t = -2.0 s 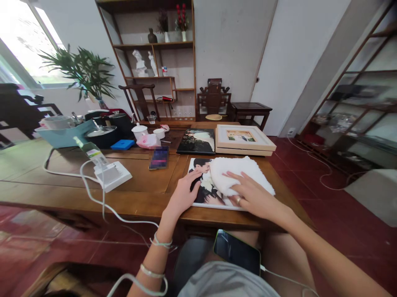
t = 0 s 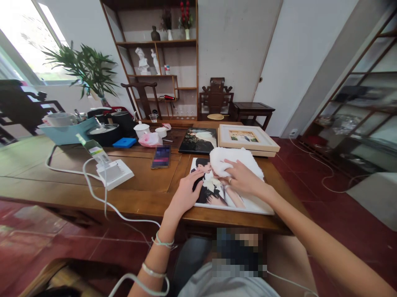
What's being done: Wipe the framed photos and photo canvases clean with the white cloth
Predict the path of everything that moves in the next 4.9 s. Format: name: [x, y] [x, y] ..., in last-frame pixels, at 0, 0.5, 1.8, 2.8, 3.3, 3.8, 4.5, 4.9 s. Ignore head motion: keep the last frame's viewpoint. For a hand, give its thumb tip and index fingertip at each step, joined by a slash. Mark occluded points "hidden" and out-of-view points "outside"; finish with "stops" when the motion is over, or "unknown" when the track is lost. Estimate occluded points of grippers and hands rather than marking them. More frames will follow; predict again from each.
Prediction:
white folded cloth: [236, 164] [238, 193] [235, 190] [232, 181] [237, 189] [237, 171] [246, 180] [225, 161]
left hand: [202, 181]/[208, 174] [202, 179]/[209, 173] [202, 178]/[209, 173] [202, 178]/[209, 173] [201, 178]/[208, 173] [201, 177]/[204, 165] [204, 179]/[209, 172] [204, 181]/[208, 173]
right hand: [231, 178]/[219, 175] [234, 224]/[221, 221] [229, 217]/[217, 213] [226, 207]/[216, 201] [237, 215]/[225, 215] [228, 188]/[220, 185] [250, 203]/[238, 203] [216, 167]/[211, 172]

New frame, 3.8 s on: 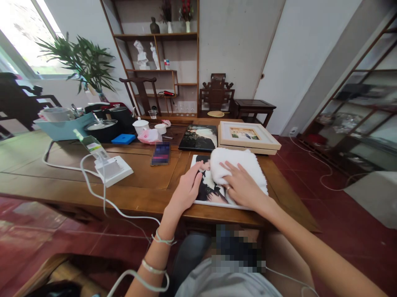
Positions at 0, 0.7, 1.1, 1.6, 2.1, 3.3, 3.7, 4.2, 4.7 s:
white folded cloth: [238, 168] [247, 177] [226, 158] [215, 156] [251, 163] [249, 159] [254, 195] [243, 163] [242, 189]
left hand: [201, 174]/[205, 162] [204, 177]/[209, 170] stops
right hand: [229, 186]/[220, 182] [251, 200]/[239, 201] [217, 165]/[212, 169] [212, 166]/[207, 169] [249, 179]/[240, 175] [243, 172]/[235, 169] [250, 225]/[236, 221] [237, 178]/[227, 174] [234, 214]/[223, 211]

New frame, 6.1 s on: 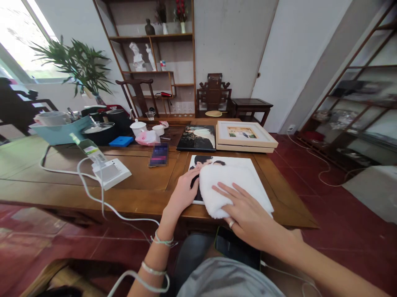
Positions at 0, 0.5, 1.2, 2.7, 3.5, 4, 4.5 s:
white folded cloth: [233, 189] [237, 160] [235, 189] [250, 170] [229, 158] [255, 177] [251, 176]
right hand: [229, 216]/[218, 216] [229, 172]/[219, 167] [237, 215]/[223, 215] [242, 185]/[232, 183] [226, 171]/[214, 170] [250, 198]/[240, 198] [251, 196]/[241, 196]

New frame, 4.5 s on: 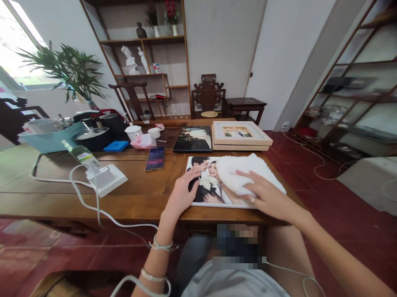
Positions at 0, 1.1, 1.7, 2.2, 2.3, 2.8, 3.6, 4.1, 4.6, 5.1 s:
white folded cloth: [248, 175] [255, 188] [243, 161] [241, 186] [239, 178] [234, 157] [230, 180] [226, 161] [231, 199] [222, 163]
right hand: [249, 195]/[239, 195] [254, 214]/[242, 213] [237, 175]/[227, 170] [236, 211]/[224, 210] [234, 199]/[223, 198] [226, 168]/[218, 165] [221, 201]/[212, 197] [215, 174]/[210, 172] [221, 234]/[213, 225] [217, 177]/[211, 176]

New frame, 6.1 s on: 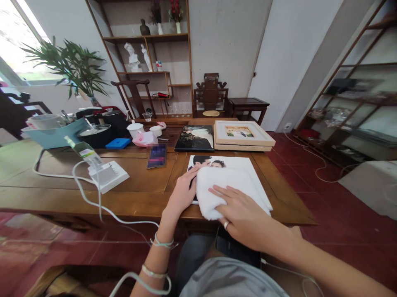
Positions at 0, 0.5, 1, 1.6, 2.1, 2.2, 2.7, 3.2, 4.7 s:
white folded cloth: [230, 191] [237, 163] [227, 194] [235, 161] [212, 155] [219, 156] [254, 170] [244, 182] [240, 158]
left hand: [199, 178]/[207, 170] [198, 174]/[205, 168] [195, 173]/[199, 163] [201, 177]/[204, 171] stops
right hand: [221, 219]/[213, 215] [227, 175]/[219, 171] [234, 221]/[221, 225] [233, 174]/[221, 176] [210, 169]/[203, 171] [220, 171]/[211, 172] [249, 187]/[241, 185] [248, 212]/[238, 215] [240, 171]/[230, 169]

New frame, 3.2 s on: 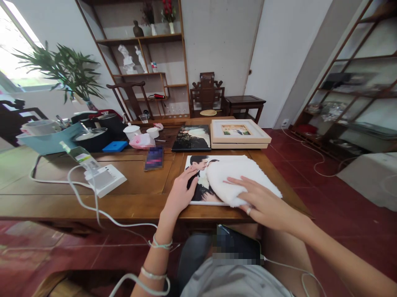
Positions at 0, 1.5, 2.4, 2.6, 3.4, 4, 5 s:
white folded cloth: [241, 180] [236, 156] [230, 174] [227, 160] [230, 189] [224, 154] [229, 168]
right hand: [245, 209]/[235, 214] [237, 170]/[227, 167] [231, 197]/[220, 197] [224, 175]/[215, 176] [229, 215]/[218, 215] [220, 165]/[209, 164] [224, 184]/[215, 182]

